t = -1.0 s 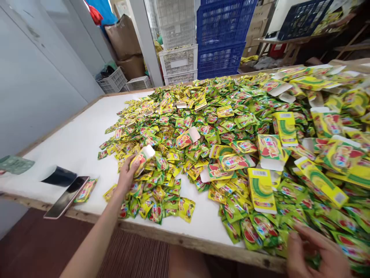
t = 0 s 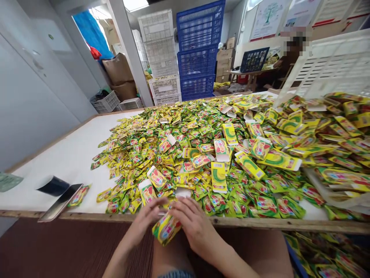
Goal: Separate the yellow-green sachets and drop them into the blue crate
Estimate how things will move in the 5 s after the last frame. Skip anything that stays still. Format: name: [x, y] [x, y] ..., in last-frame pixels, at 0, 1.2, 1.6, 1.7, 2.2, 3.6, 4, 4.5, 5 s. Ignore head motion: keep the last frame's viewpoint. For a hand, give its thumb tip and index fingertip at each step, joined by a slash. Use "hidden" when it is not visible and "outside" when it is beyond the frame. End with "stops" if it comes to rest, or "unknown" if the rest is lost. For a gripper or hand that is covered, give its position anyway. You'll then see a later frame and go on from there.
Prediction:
yellow-green watermelon-print carton: [166, 227] [171, 214] [170, 219] [168, 219] [166, 208] [191, 234] [195, 237] [194, 235] [194, 227]
bunch of yellow-green sachets: hidden hidden [185, 182] [185, 184] [183, 192] [198, 213] [203, 213] [198, 214] [196, 205]
left hand: [159, 210]/[165, 200] [182, 219]/[182, 206] [175, 217]/[177, 208] [172, 216]/[175, 210] [171, 209]/[168, 198] [204, 234]/[198, 230] [209, 242]/[204, 234] [206, 231]/[203, 230] [203, 223]/[202, 213]
right hand: [186, 224]/[168, 214] [182, 202]/[181, 199] [185, 180]/[187, 183] [184, 181]/[186, 182] [181, 190]/[182, 189] [203, 208]/[201, 209] [203, 211]/[202, 216] [200, 208]/[198, 212] [195, 206]/[191, 194]

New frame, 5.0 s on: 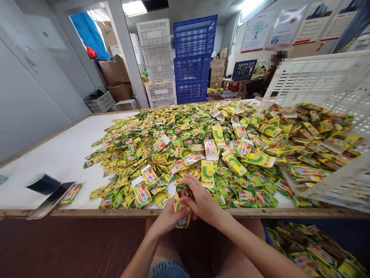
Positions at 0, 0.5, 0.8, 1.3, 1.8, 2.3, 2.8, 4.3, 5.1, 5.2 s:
yellow-green watermelon-print carton: [182, 212] [182, 196] [181, 197] [181, 198] [183, 197] [182, 201] [180, 201] hidden hidden hidden
yellow-green watermelon-print carton: [149, 176] [149, 176] [149, 176] [149, 176] [149, 176] [149, 176] [149, 176] [149, 174] [153, 213] [141, 210]
left hand: [190, 209]/[190, 202] [189, 197]/[187, 184] [189, 196]/[189, 190] [189, 199]/[191, 189] [188, 197]/[187, 189] [178, 202]/[177, 196] [176, 201]/[180, 196] [158, 179]/[144, 172] [156, 207]/[160, 199] [148, 205]/[150, 195]
right hand: [184, 195]/[180, 184] [186, 185]/[189, 177] [184, 193]/[184, 188] [182, 192]/[182, 192] [188, 195]/[186, 189] [189, 197]/[185, 194] [187, 196]/[182, 194] unknown

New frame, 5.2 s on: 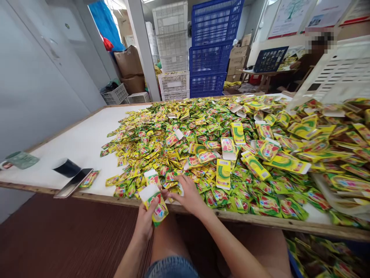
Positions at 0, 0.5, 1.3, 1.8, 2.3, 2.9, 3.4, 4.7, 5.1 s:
yellow-green watermelon-print carton: [154, 204] [162, 202] [180, 206] [181, 209] [187, 215] [195, 211] [195, 201] [192, 193] [194, 196]
bunch of yellow-green sachets: hidden [186, 179] [205, 185] [199, 190] [193, 186] [198, 199] hidden hidden hidden
left hand: [161, 199]/[162, 189] [167, 196]/[167, 187] [180, 198]/[182, 187] [184, 201]/[186, 193] [200, 208]/[195, 204] [205, 212]/[205, 207] [204, 202]/[205, 195] [198, 196]/[197, 189] [198, 196]/[195, 191]
right hand: [169, 197]/[171, 182] [183, 178]/[183, 179] [206, 183]/[207, 181] [200, 191]/[198, 185] [197, 192]/[196, 183] [203, 206]/[193, 201] [194, 195]/[196, 194] [191, 188]/[191, 190] [199, 193]/[195, 188]

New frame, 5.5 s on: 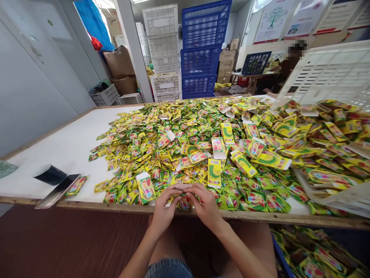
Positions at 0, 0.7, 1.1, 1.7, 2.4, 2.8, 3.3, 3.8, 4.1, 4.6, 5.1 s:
yellow-green watermelon-print carton: [183, 198] [185, 198] [199, 205] hidden hidden hidden hidden hidden hidden hidden hidden
yellow-green watermelon-print carton: [146, 187] [146, 187] [146, 187] [153, 193] [164, 203] [170, 209] [171, 208] [181, 218] [190, 232] [186, 189] [189, 194]
bunch of yellow-green sachets: hidden hidden hidden hidden [183, 180] [192, 187] [188, 195] [196, 190] [197, 194] [192, 186] [189, 184]
left hand: [180, 199]/[181, 193] [181, 195]/[182, 190] [172, 197]/[173, 189] unknown
right hand: [190, 195]/[185, 192] [189, 194]/[187, 192] [213, 207]/[205, 201] [209, 199]/[204, 190] [183, 183]/[184, 180] [193, 187]/[195, 181] [188, 192]/[186, 189] [199, 187]/[200, 182] [199, 191]/[199, 186] [201, 189]/[191, 186] [200, 189]/[190, 184]

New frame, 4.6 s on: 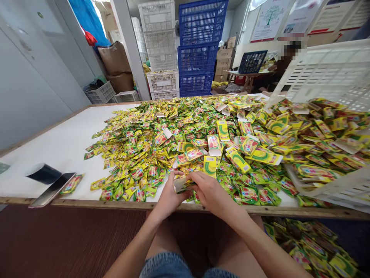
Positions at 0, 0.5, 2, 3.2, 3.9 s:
yellow-green watermelon-print carton: [182, 185] [184, 189] [179, 192] [180, 193] [182, 190]
bunch of yellow-green sachets: [187, 181] [185, 180] [177, 184] hidden hidden
left hand: [194, 194]/[184, 177] [196, 194]/[187, 177] [191, 193]/[189, 188] [188, 192]/[189, 189] [182, 192]/[173, 178]
right hand: [196, 185]/[187, 182] [195, 184]/[185, 180] [184, 182]/[181, 183] [183, 187]/[180, 186] [191, 190]/[190, 183]

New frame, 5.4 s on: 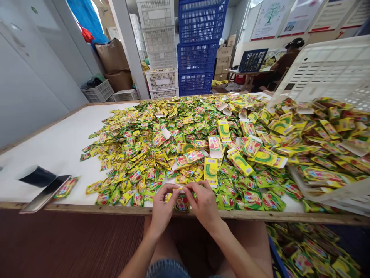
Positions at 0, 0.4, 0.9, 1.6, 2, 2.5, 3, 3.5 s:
yellow carton with green arc and barcode: [211, 171] [211, 171] [211, 171] [189, 196] [146, 198] [153, 197] [158, 197] [156, 199]
bunch of yellow-green sachets: hidden hidden hidden hidden [190, 194] [189, 191] [182, 192] [185, 191]
left hand: [178, 191]/[179, 189] [177, 194]/[179, 192] [176, 196]/[177, 191] [180, 204]/[185, 188] [153, 197]/[151, 192] [159, 195]/[162, 190] [165, 191]/[167, 193] [164, 196]/[165, 195]
right hand: [186, 190]/[185, 191] [188, 196]/[183, 192] [308, 210]/[308, 204] [192, 204]/[189, 191] [190, 185]/[193, 177] [189, 188]/[191, 178] [180, 194]/[182, 195] [181, 189]/[181, 191]

